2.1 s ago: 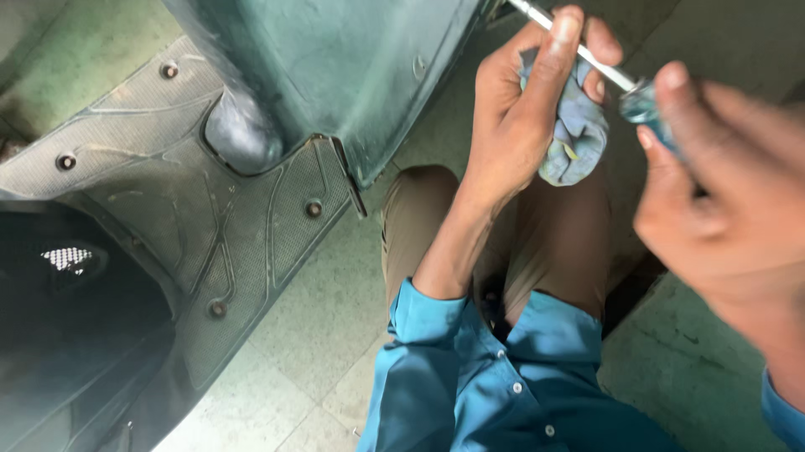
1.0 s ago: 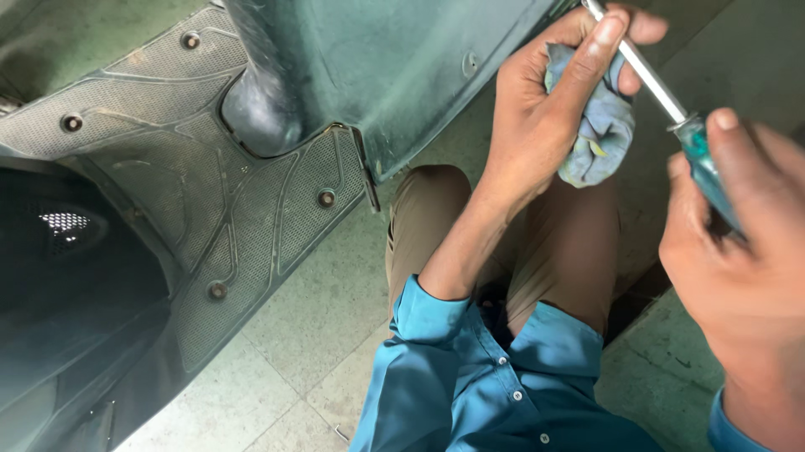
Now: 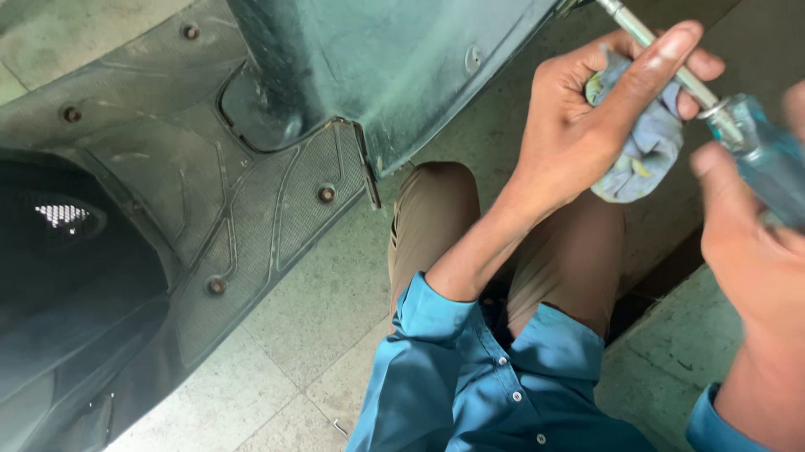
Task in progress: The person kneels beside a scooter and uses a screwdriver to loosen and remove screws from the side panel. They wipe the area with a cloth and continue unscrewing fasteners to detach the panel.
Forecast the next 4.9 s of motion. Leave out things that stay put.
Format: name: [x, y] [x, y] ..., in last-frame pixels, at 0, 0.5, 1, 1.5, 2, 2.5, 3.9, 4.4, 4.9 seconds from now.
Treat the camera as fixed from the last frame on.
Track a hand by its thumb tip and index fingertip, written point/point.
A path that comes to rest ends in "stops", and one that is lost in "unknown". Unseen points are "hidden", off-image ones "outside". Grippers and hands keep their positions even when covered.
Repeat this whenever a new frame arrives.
teal-handled screwdriver: [718, 114] [739, 107] [734, 166] hidden hidden hidden hidden hidden hidden
blue and yellow cloth: [642, 138] [656, 134] [342, 249] [306, 247] [423, 219] [614, 152] [618, 156] [610, 148] [603, 141]
thin gray-handled screwdriver: [367, 169] [367, 169] [367, 169] [366, 187] [426, 198] [675, 148] [728, 138] [738, 116] [747, 95]
left hand: [682, 49]/[700, 78] [694, 64]/[714, 67] [428, 201]/[426, 182] [373, 196]/[347, 180] [453, 223]/[435, 201] [627, 77]/[607, 99] [634, 64]/[606, 117] unknown
right hand: [720, 199]/[728, 200] [728, 202]/[742, 177] [698, 184]/[717, 172] [595, 225]/[605, 224] [563, 216]/[530, 196] [675, 181]/[688, 126] [747, 134]/[691, 113] [741, 109]/[690, 108] [731, 94]/[691, 101]

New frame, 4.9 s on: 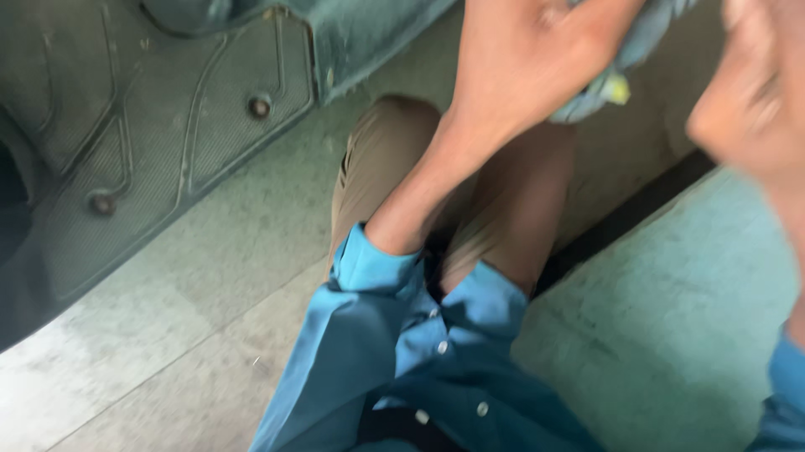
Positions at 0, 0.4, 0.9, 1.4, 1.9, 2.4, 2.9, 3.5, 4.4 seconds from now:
teal-handled screwdriver: hidden hidden hidden hidden hidden hidden hidden [566, 184] [694, 109]
blue and yellow cloth: [619, 69] [627, 67] [631, 48] [622, 55] [651, 25] [630, 59] [619, 30] [652, 47] [639, 53]
thin gray-handled screwdriver: [792, 30] [803, 13] outside outside outside [729, 4] hidden hidden hidden
right hand: [754, 38]/[704, 44] [781, 18]/[719, 44] [759, 6]/[689, 71] outside/[697, 37] outside outside [543, 209]/[545, 210] [549, 190]/[558, 195] [671, 174]/[713, 136]

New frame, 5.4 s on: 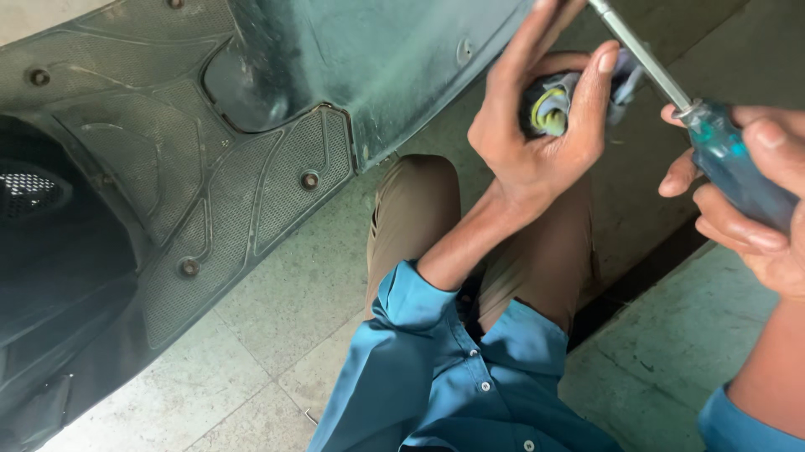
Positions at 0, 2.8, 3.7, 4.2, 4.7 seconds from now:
teal-handled screwdriver: [692, 113] [635, 176] hidden hidden [669, 146]
blue and yellow cloth: [563, 103] [501, 149] [582, 213] [562, 182] [569, 171]
left hand: [603, 40]/outside [526, 38]/[488, 53] [646, 81]/[672, 57] [605, 56]/[606, 35] [607, 51]/[619, 37]
right hand: [762, 121]/[678, 116] [633, 203]/[662, 153] [625, 227]/[650, 188] [621, 202]/[634, 175] [636, 190]/[642, 173]

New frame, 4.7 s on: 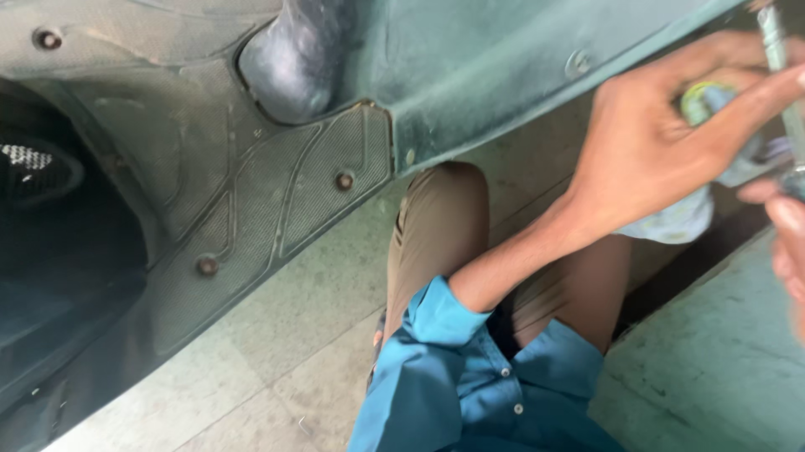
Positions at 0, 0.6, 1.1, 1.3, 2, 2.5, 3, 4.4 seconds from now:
teal-handled screwdriver: [797, 176] outside outside [799, 153] [769, 178] [781, 187] [770, 171] [777, 178]
blue and yellow cloth: [692, 195] [684, 195] [687, 196] [681, 92] [654, 103] [689, 231] [695, 214] [685, 214]
small rusty screw: [761, 4] outside outside outside [711, 17] [711, 32] [703, 25] [705, 32]
left hand: [769, 76]/[774, 62] [784, 50]/outside [802, 44]/outside [752, 21]/outside [697, 33]/[707, 34] [769, 103]/[736, 144] [753, 93]/[755, 123] [756, 69]/[764, 119]
right hand: [733, 214]/[732, 196] [784, 191]/[785, 188] [786, 178]/outside [769, 200]/outside [755, 228]/[802, 175] outside/[763, 170] outside/[758, 177] [793, 236]/outside

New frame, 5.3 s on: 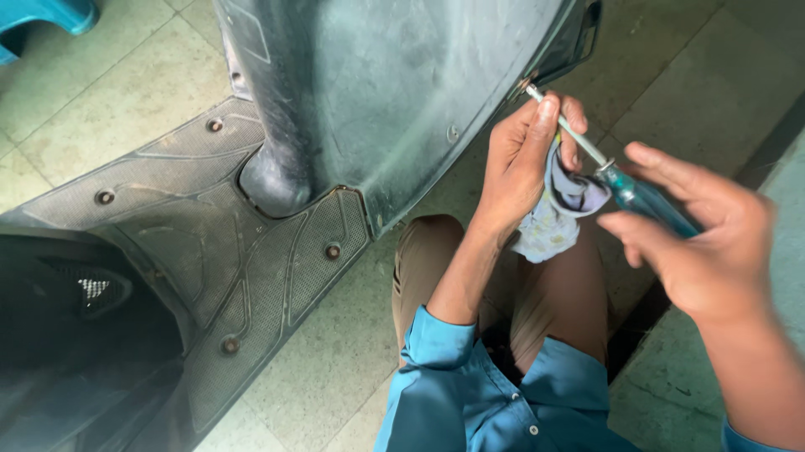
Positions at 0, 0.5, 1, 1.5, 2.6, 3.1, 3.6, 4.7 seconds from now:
teal-handled screwdriver: [608, 169] [614, 163] [598, 169] [612, 161] [597, 166] [603, 155] [617, 156] [620, 160]
blue and yellow cloth: [557, 207] [559, 206] [556, 204] [542, 159] [541, 158] [546, 146] [582, 220] [582, 215]
small rusty screw: [525, 84] [524, 86] [514, 92] [522, 84] [516, 84] [521, 68] hidden hidden
left hand: [548, 101]/[582, 132] [546, 97]/[583, 127] [537, 104]/[574, 129] [546, 115]/[504, 81] [517, 118]/[517, 95] [528, 109]/[519, 81] [579, 135]/[586, 152] [581, 135]/[587, 163]
right hand: [613, 214]/[631, 168] [652, 188]/[642, 142] [646, 189]/[618, 159] [657, 178]/[627, 148] [605, 208]/[637, 148] [594, 196]/[613, 144] [643, 195]/[639, 160] [599, 246]/[606, 198]

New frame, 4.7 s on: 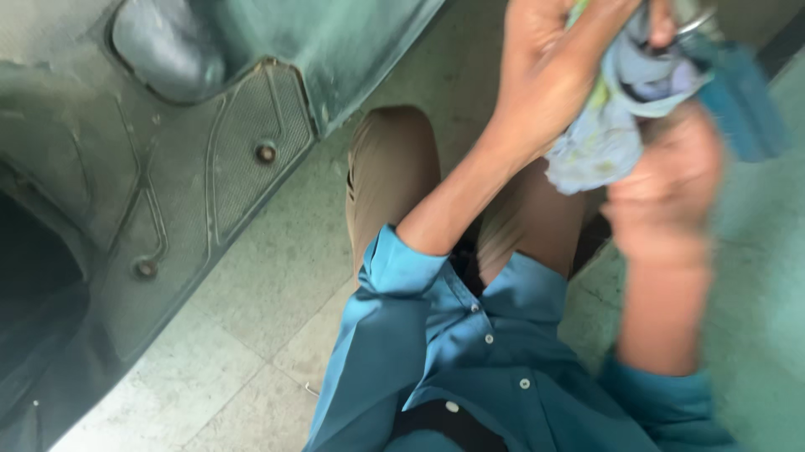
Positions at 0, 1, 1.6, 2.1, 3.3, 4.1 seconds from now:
teal-handled screwdriver: [704, 31] [578, 149] [401, 145] [484, 67] outside outside
blue and yellow cloth: [616, 119] [689, 131] [511, 188] [538, 161] [715, 83] [758, 21]
left hand: outside/[645, 34] [609, 110]/[606, 130] [436, 39]/[476, 43] outside outside outside
right hand: [625, 164]/[647, 92] [601, 91]/[546, 67] [568, 130]/[528, 94] [553, 95]/[544, 51] [661, 52]/outside [689, 21]/outside

